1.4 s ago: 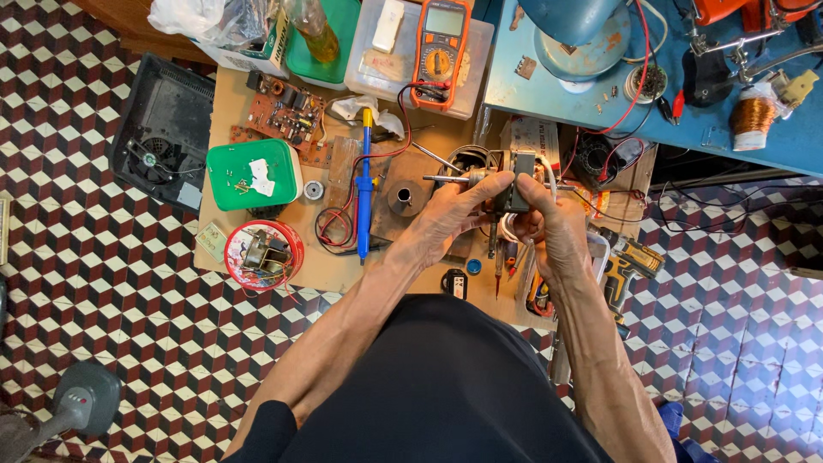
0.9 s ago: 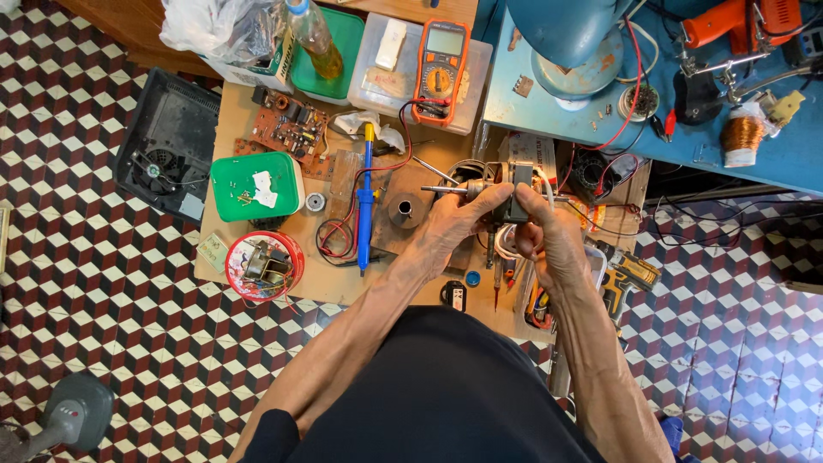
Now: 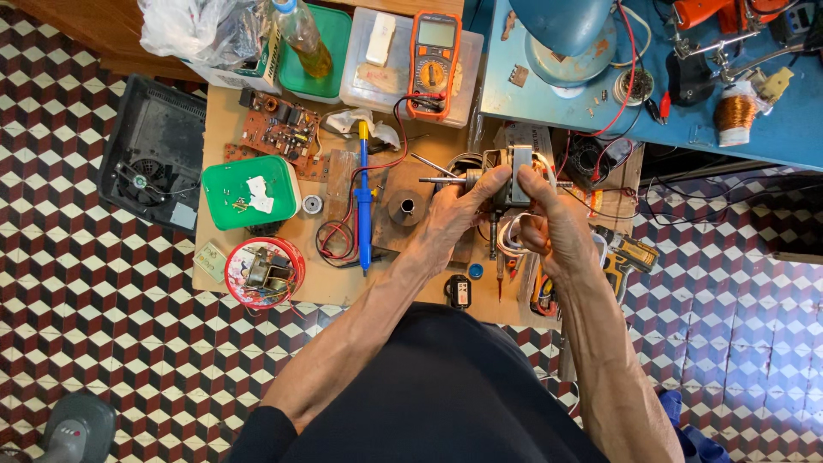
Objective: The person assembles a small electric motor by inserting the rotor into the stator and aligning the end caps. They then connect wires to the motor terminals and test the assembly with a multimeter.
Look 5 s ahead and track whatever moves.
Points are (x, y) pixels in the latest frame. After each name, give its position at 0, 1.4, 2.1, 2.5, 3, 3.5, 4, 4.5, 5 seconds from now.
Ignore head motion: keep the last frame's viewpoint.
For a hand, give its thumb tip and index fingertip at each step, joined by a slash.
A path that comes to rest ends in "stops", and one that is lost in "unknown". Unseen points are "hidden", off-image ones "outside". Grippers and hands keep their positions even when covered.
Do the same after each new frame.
small electric motor with copper windings and white cable: (517, 177) (532, 177) (549, 210) (519, 207) (501, 187) (501, 150) (518, 144) (531, 155) (533, 156)
left hand: (500, 173)/(499, 192) (515, 180)/(512, 182) (518, 193)/(518, 166) (494, 181)/(511, 168) (459, 160)/(502, 171) (461, 115)/(513, 131) (481, 112)/(528, 125) (497, 132)/(529, 147) (496, 137)/(529, 152)
right hand: (529, 173)/(520, 192) (541, 182)/(532, 202) (513, 244)/(564, 199) (486, 237)/(566, 187) (466, 226)/(549, 154) (488, 232)/(489, 209) (562, 155)/(573, 130) (538, 167)/(554, 145) (540, 165)/(550, 155)

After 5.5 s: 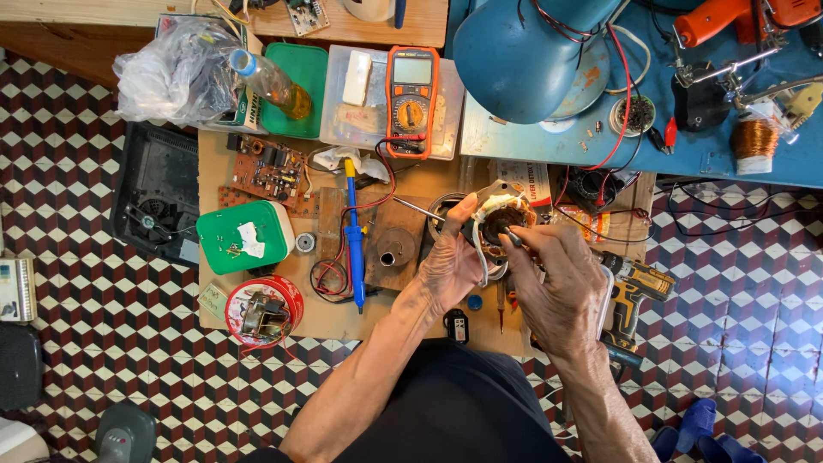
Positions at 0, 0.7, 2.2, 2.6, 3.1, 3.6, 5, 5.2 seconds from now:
small electric motor with copper windings and white cable: (503, 223) (493, 225) (496, 186) (494, 190) (492, 195) (469, 232) (537, 325) (553, 328)
left hand: (465, 200)/(503, 203) (457, 201)/(499, 206) (457, 170)/(494, 176) (457, 172)/(493, 178) (454, 177)/(491, 180) (431, 199)/(501, 208) (506, 287)/(558, 299) (515, 289)/(547, 304)
right hand: (506, 241)/(517, 231) (508, 253)/(535, 233) (509, 185)/(516, 160) (501, 183)/(503, 165) (493, 187)/(503, 177) (569, 205)/(544, 200) (592, 328)/(567, 295) (607, 336)/(581, 307)

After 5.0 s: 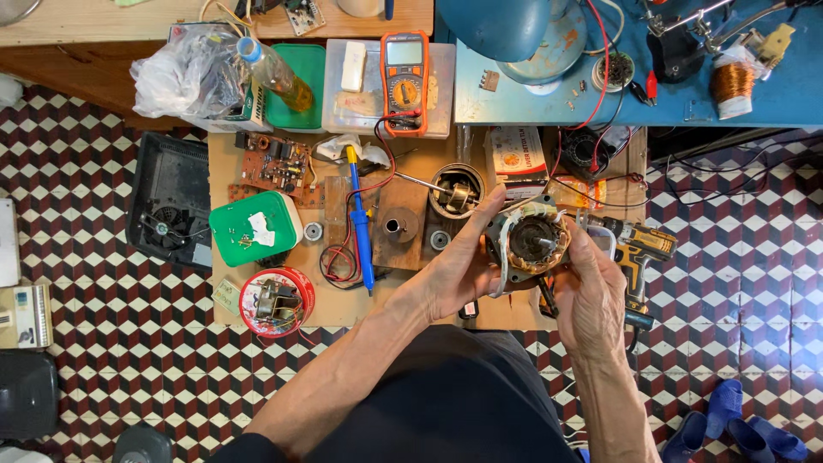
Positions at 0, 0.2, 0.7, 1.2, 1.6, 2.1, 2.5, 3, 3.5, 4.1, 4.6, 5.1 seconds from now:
small electric motor with copper windings and white cable: (530, 240) (547, 246) (517, 256) (431, 226) (371, 150) (294, 104) (312, 129) (237, 198) (272, 226) (452, 139) (456, 96) (461, 94)
left hand: (493, 193)/(545, 206) (503, 202)/(538, 225) (477, 216)/(513, 231) (353, 212)/(442, 195) (266, 174)/(387, 144) (212, 143)/(308, 95) (234, 160)/(329, 123) (152, 221)/(241, 185) (186, 239)/(289, 212) (408, 134)/(460, 146) (419, 91)/(449, 92) (447, 87)/(448, 88)
right hand: (583, 238)/(558, 220) (599, 245)/(572, 229) (571, 239)/(548, 215) (529, 176)/(490, 164) (459, 243)/(448, 212) (492, 330)/(489, 311) (407, 296)/(405, 286) (407, 250)/(398, 244) (415, 243)/(426, 219) (551, 156)/(530, 149) (489, 102)/(469, 92) (494, 96)/(473, 92)

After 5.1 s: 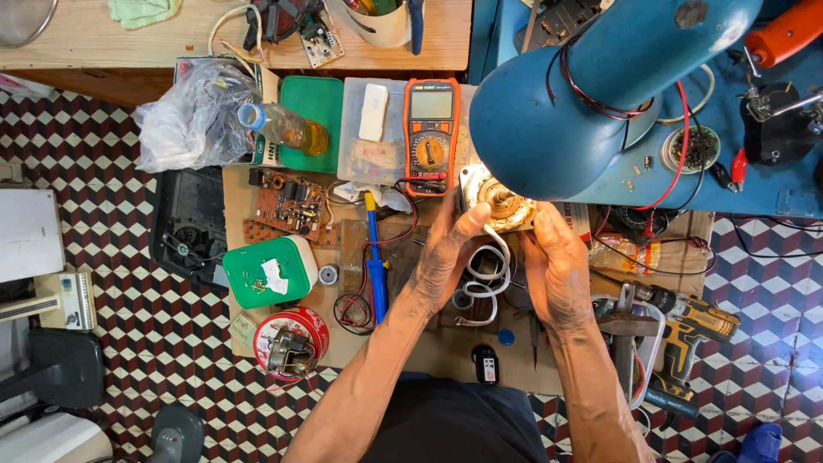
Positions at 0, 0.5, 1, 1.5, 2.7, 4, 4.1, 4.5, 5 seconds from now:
small electric motor with copper windings and white cable: (499, 201) (493, 209) (467, 228) (447, 252) (449, 302) (479, 318) stops
hammer with worn grey handle: (624, 358) (624, 358) (624, 358) (626, 369) (730, 425) (656, 374) stops
thin metal pick with looped handle: hidden hidden hidden hidden hidden hidden hidden (589, 385) (628, 432)
left hand: (480, 210)/(484, 178) (509, 247)/(493, 191) (482, 265)/(476, 223) (454, 290)/(458, 246) (458, 343)/(457, 285) (481, 364)/(484, 308) (479, 367)/(483, 312) (475, 363)/(481, 309) (481, 362)/(488, 317)
right hand: (541, 211)/(515, 191) (538, 225)/(524, 193) (512, 249)/(510, 210) (651, 411)/(681, 404) (711, 439)/(743, 447) (584, 387)/(584, 382) (583, 389)/(585, 379) (585, 402)/(587, 405) (626, 422)/(619, 423)

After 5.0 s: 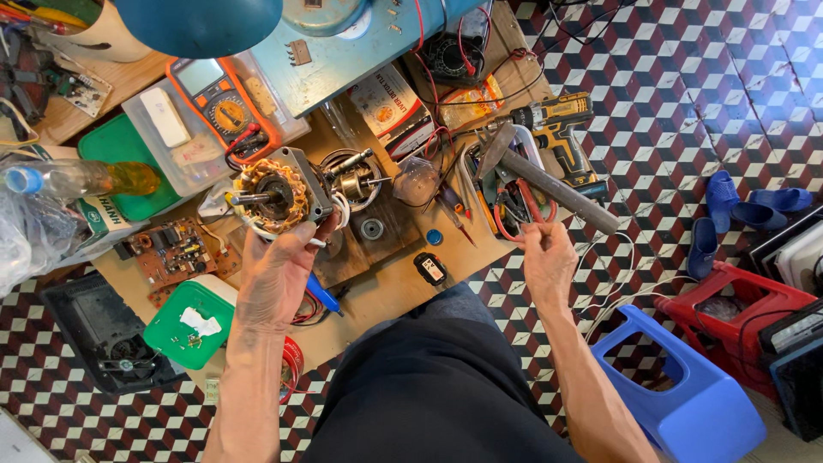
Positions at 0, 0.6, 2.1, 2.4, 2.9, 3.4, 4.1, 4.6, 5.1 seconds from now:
small electric motor with copper windings and white cable: (282, 194) (283, 182) (290, 114) (284, 119) (287, 125) stops
thin metal pick with looped handle: (538, 234) (522, 201) (345, 78) (337, 80) (317, 93) (320, 90) (322, 89) (324, 89) (324, 82)
left hand: (305, 229)/(301, 193) (311, 216)/(288, 169) (314, 126)/(281, 107) (310, 129)/(274, 111) (311, 135)/(274, 121) (311, 134)/(273, 121) (314, 135)/(275, 120) (315, 137)/(277, 120) (315, 134)/(282, 120)
right hand: (529, 227)/(529, 233) (514, 197)/(521, 194) (312, 84)/(313, 65) (305, 88)/(304, 73) (291, 95)/(288, 82) (296, 93)/(294, 81) stops

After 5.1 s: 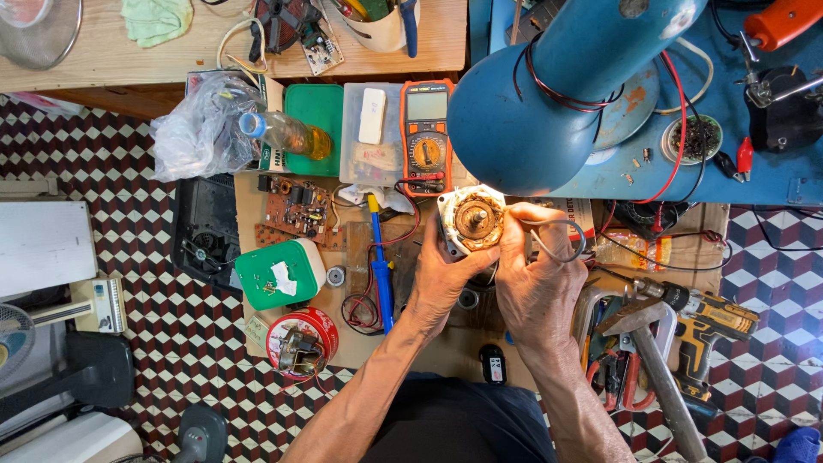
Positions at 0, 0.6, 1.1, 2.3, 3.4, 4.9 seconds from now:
small electric motor with copper windings and white cable: (473, 220) (475, 229) (489, 246) (503, 261) (506, 265) (541, 301)
thin metal pick with looped handle: (543, 231) (623, 391) hidden hidden hidden hidden
left hand: (494, 250)/(465, 201) (493, 265)/(472, 207) (499, 290)/(481, 220) (517, 305)/(483, 227) (518, 309)/(495, 231) (527, 363)/(508, 251)
right hand: (513, 221)/(521, 213) (614, 366)/(616, 353) (619, 393)/(614, 350) (539, 261)/(570, 292) (535, 281)/(572, 299) (545, 355)/(578, 271)

